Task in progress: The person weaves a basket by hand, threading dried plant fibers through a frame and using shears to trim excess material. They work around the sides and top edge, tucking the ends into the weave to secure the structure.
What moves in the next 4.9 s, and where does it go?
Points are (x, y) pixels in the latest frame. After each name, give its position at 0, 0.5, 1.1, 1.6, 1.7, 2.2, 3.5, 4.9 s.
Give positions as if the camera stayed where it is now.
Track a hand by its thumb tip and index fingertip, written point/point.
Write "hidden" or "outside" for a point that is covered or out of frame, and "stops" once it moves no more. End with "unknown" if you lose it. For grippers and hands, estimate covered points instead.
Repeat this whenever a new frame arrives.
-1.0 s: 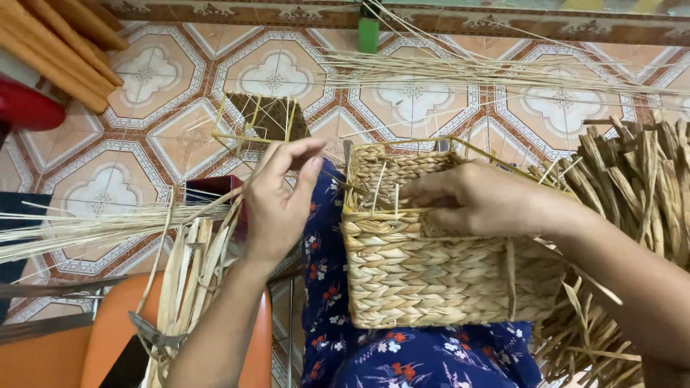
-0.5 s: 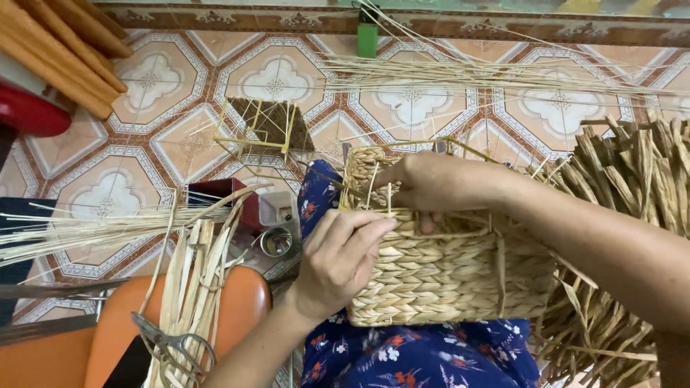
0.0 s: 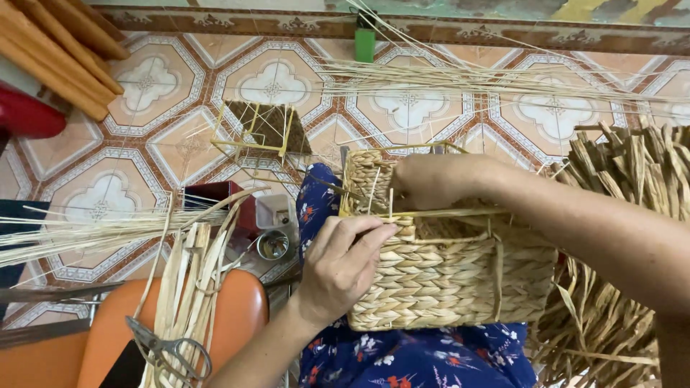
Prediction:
tan dried fiber strand: hidden (402, 165) (403, 204) (401, 211) (401, 212) (399, 216) (399, 217) (431, 232)
left hand: (373, 243)/(388, 224) (373, 244)/(394, 216) (380, 238)/(387, 216) (385, 247)/(392, 226) (386, 248)/(394, 227) (388, 247)/(393, 227) (396, 237)/(387, 234) (382, 227)/(378, 215)
right hand: (410, 217)/(399, 217) (395, 119)/(364, 100) (409, 191)/(398, 189) (409, 206)/(397, 206) (410, 206)/(398, 207) (405, 218)/(395, 219) (403, 217)/(395, 220) (461, 227)/(452, 215)

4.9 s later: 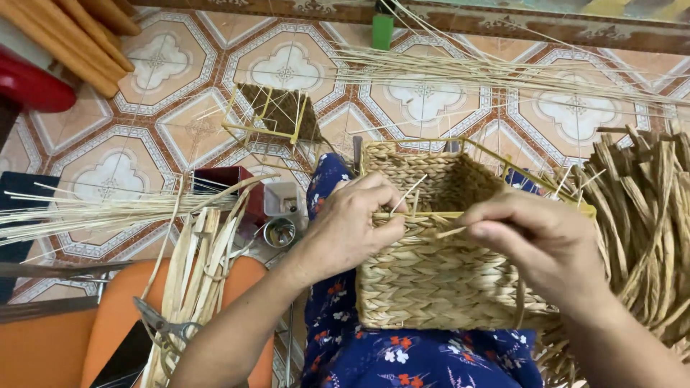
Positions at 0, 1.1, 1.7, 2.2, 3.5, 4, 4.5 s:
woven rectangular basket: (458, 246) (466, 245) (463, 245) (460, 246) (450, 232) stops
grey metal scissors: (165, 329) (165, 329) (165, 329) (165, 329) (165, 329) (165, 329) (150, 331)
tan dried fiber strand: (450, 232) (429, 226) hidden hidden hidden hidden hidden
brown dried fiber strand: hidden hidden hidden (347, 185) (326, 173) stops
left hand: (397, 224)/(394, 211) (377, 211)/(396, 217) (399, 209)/(402, 207) (339, 140)/(356, 121) (162, 175)/(159, 162) (151, 282)/(138, 300) (167, 313)/(133, 316)
right hand: (482, 228)/(472, 216) (435, 273)/(410, 228) (424, 245)/(428, 232) (426, 204)/(420, 181) (624, 169)/(615, 172) unknown

